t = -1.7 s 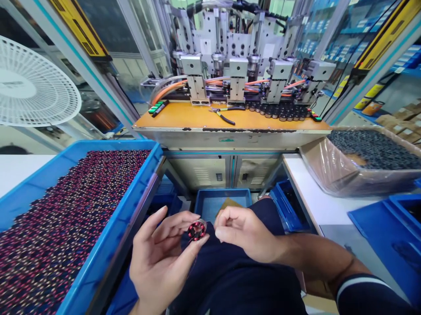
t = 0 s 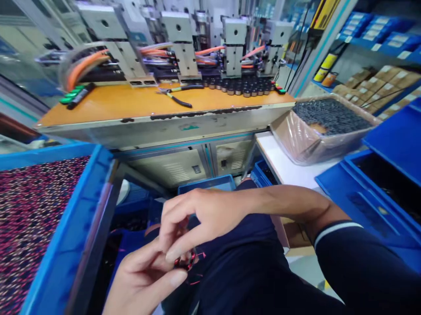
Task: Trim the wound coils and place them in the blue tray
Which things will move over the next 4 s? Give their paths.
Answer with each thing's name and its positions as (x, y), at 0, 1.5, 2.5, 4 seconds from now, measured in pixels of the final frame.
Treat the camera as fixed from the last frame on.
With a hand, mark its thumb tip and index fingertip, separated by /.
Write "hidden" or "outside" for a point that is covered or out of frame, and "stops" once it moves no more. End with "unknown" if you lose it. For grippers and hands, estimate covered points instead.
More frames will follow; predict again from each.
small red wound coil: (186, 260) (170, 260) (167, 262) (160, 252)
left hand: (187, 265)/(185, 242) (178, 276)/(171, 244) (173, 279)/(177, 247) (165, 295)/(155, 268)
right hand: (170, 262)/(170, 250) (181, 251)/(184, 254) (175, 264)/(178, 256) (174, 247)/(178, 250)

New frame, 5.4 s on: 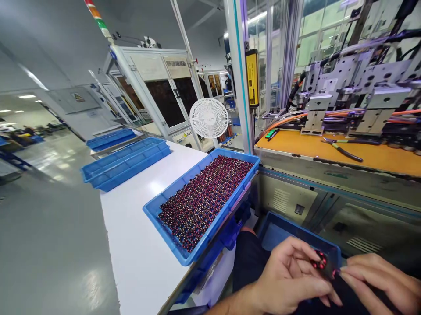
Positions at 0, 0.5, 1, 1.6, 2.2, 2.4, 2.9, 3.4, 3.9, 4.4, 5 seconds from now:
small red wound coil: (325, 265) (329, 278) (322, 267) (314, 246) (320, 242) (320, 247) (322, 251) (317, 249) (312, 247) (289, 228) (295, 234)
wire cutters with black and yellow handles: (340, 146) (340, 146) (340, 146) (340, 146) (340, 146) (340, 146) (340, 146) (340, 146) (340, 146) (335, 143) (344, 234)
left hand: (330, 297)/(316, 263) (321, 280)/(324, 277) (330, 293)/(304, 265) (311, 258)/(306, 243) (308, 256)/(304, 232) (315, 258)/(316, 236) (316, 259)/(319, 247) (321, 266)/(330, 257) (309, 262)/(319, 257) (285, 236)/(288, 230) (289, 238)/(293, 235)

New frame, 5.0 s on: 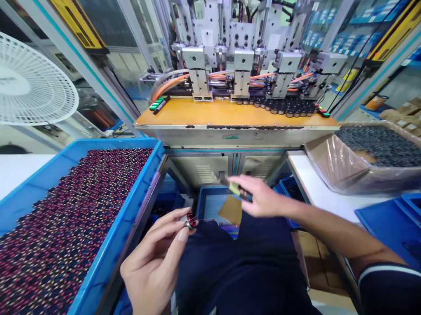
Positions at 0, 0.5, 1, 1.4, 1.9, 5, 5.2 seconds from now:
wire cutters with black and yellow handles: (237, 189) (223, 240) (223, 239) (225, 233) (233, 239) hidden (217, 110)
left hand: (185, 229)/(185, 227) (187, 231)/(188, 227) (188, 233)/(190, 228) (189, 233)/(190, 231) (189, 242)/(159, 238) outside outside
right hand: (243, 197)/(227, 179) (232, 257)/(209, 225) (233, 254)/(211, 227) (235, 256)/(211, 241) (250, 268)/(215, 232) unknown

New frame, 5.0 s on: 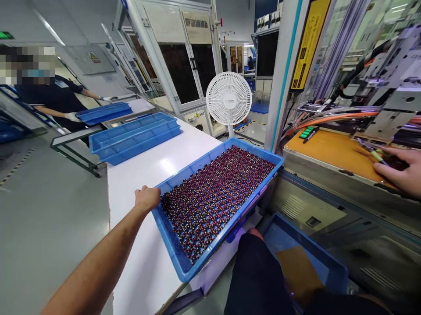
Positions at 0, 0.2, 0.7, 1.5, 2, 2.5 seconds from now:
large blue tray of wound coils: (217, 194) (217, 194) (217, 194) (216, 194) (204, 210) (160, 206)
left hand: (163, 197)/(159, 194) (159, 202)/(157, 197) (167, 199)/(163, 194) (206, 268)/(197, 271) (177, 289)/(168, 308) (118, 260)/(108, 250)

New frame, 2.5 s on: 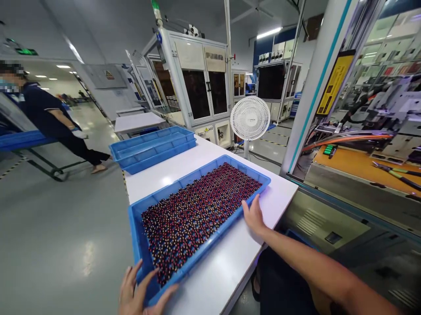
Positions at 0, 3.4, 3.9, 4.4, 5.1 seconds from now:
large blue tray of wound coils: (199, 214) (203, 128) hidden hidden hidden
right hand: (240, 199)/(252, 190) (262, 192)/(264, 190) unknown

